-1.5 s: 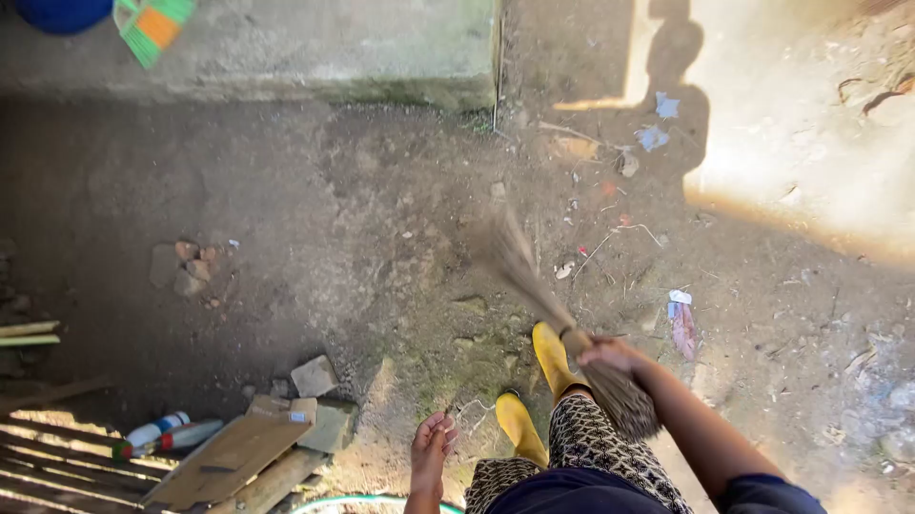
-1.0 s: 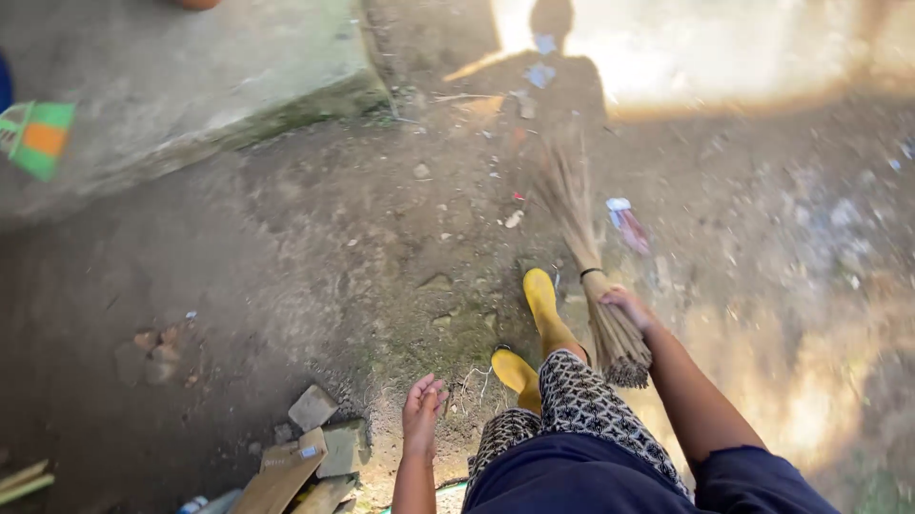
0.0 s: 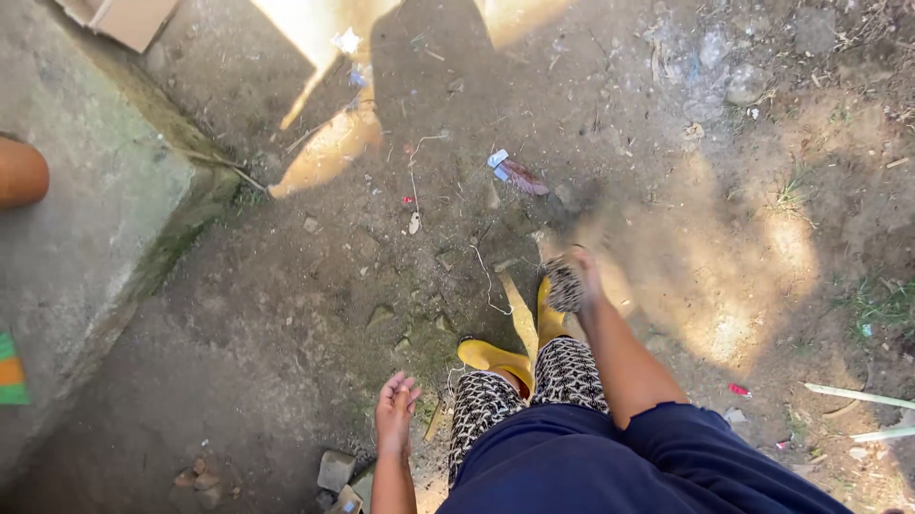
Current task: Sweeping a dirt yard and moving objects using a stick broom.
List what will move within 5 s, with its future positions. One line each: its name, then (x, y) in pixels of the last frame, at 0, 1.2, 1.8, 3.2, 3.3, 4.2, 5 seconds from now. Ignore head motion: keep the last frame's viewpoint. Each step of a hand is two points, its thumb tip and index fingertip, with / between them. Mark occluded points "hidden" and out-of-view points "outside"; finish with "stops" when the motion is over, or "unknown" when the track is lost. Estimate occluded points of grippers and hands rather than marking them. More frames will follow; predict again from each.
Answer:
stick broom: (568, 278) (522, 136) outside outside outside outside outside
left hand: (404, 384)/(403, 371) (281, 302)/(283, 293) (271, 109)/(273, 105) outside outside outside outside
right hand: (579, 253)/(555, 260) (525, 157)/(516, 171) outside outside outside outside outside

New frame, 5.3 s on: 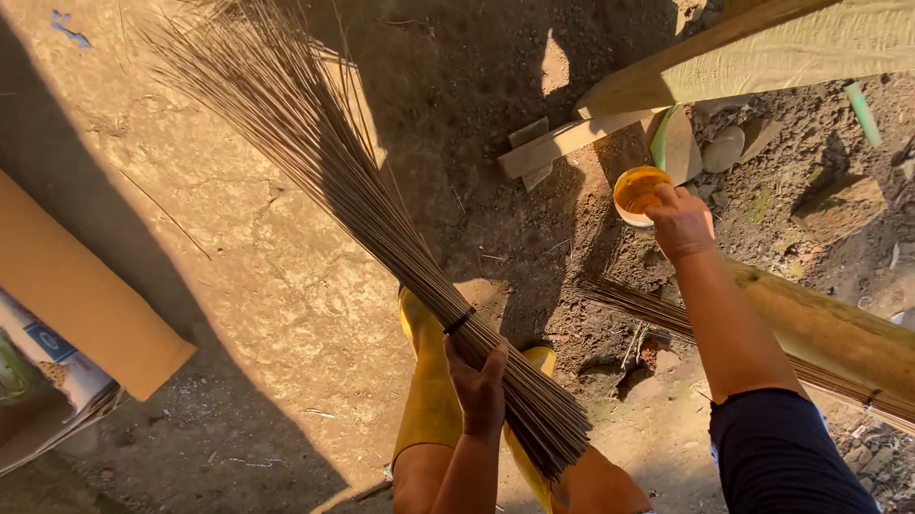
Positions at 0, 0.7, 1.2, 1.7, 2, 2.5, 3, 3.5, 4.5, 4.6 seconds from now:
stick broom: (422, 278) (442, 273) (428, 245) (433, 245) (436, 253) (400, 333) outside outside hidden hidden
small orange plastic tub: (643, 196) (679, 168) (725, 123) (727, 125) (727, 125) (727, 125) (727, 125) (727, 125) hidden hidden
green leaf strip: (661, 138) (661, 138) (661, 138) (661, 138) (658, 153) (527, 236) (379, 445) outside (287, 337) (287, 337)
left hand: (501, 350)/(473, 325) (520, 339)/(494, 319) (514, 324)/(488, 303) (516, 331)/(491, 311) (519, 341)/(491, 316) (501, 425)/(462, 397) outside outside outside outside
right hand: (657, 214)/(646, 211) (685, 199)/(688, 201) (726, 135)/(727, 129) (647, 196)/(653, 185) (635, 201)/(650, 194) (540, 329)/(544, 291) outside outside unknown

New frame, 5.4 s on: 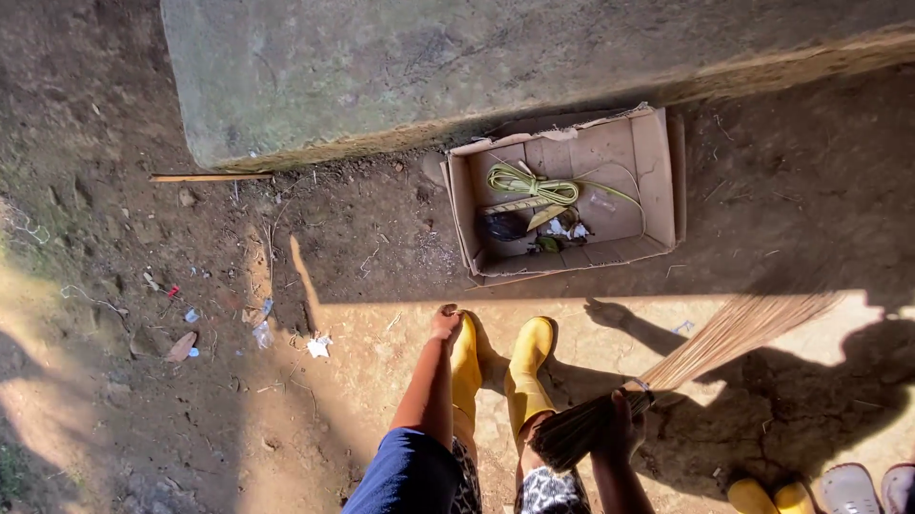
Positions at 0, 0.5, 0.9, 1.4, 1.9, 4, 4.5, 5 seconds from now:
stick broom: (672, 371) (664, 313) (663, 317) (693, 336) (533, 274) outside outside outside
open cardboard box: (562, 196) (564, 199) (565, 200) (465, 275) (271, 404) hidden hidden outside
left hand: (463, 299)/(453, 287) (479, 246)/(466, 241) (479, 253)/(470, 243) (400, 346)/(405, 345) (301, 508)/(307, 502) unknown
right hand: (618, 390)/(617, 394) (615, 338)/(624, 334) (611, 349)/(621, 348) (632, 367)/(643, 364) (525, 373)/(539, 346) outside outside outside

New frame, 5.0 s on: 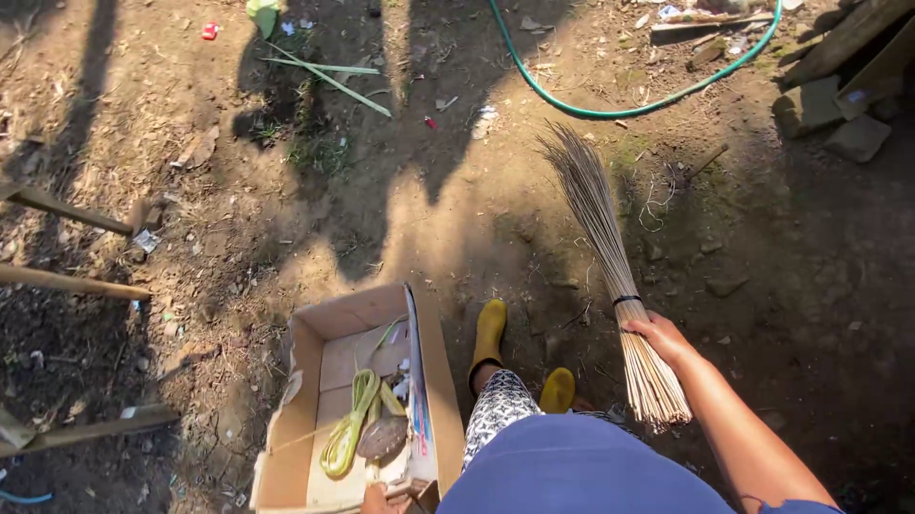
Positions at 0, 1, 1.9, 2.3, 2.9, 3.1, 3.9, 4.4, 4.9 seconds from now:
stick broom: (620, 281) (591, 196) (544, 214) (587, 252) outside outside outside outside outside
open cardboard box: (357, 403) (481, 170) (483, 166) (483, 166) (483, 166) (483, 166) hidden hidden hidden
left hand: (378, 469)/(384, 468) (445, 190)/(440, 197) (482, 192)/(480, 195) (535, 212)/(536, 211) (633, 404)/(640, 402) outside outside outside outside
right hand: (626, 324)/(625, 318) (574, 235)/(584, 232) (530, 244)/(537, 242) (568, 278)/(566, 280) outside outside outside outside outside

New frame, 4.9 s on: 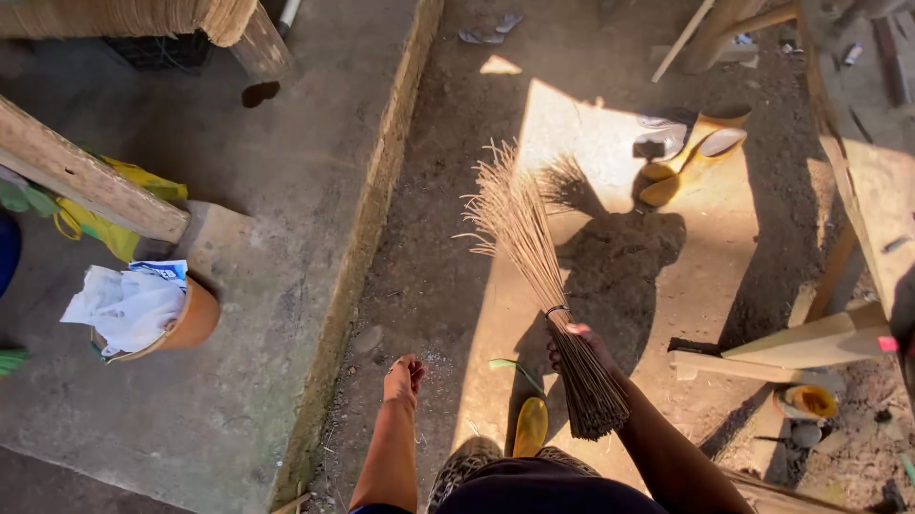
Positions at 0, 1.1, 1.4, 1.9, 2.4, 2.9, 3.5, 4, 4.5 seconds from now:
stick broom: (553, 303) (561, 46) outside outside outside outside outside outside outside
left hand: (411, 350)/(414, 355) (415, 126)/(413, 126) (437, 87)/(437, 90) outside outside outside outside outside outside
right hand: (570, 325)/(550, 336) (571, 52)/(550, 64) outside/(557, 12) outside outside outside outside outside outside

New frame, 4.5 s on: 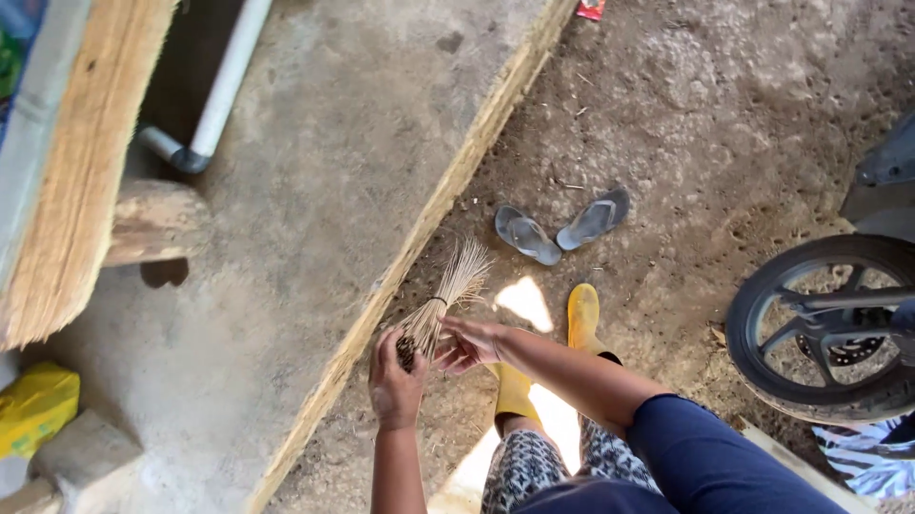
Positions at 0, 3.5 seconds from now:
pair of grey flip-flops: (560, 228) (658, 274)
left hand: (419, 352)/(400, 332) (386, 334)/(351, 303)
right hand: (442, 316)/(434, 338) (662, 288)/(665, 286)

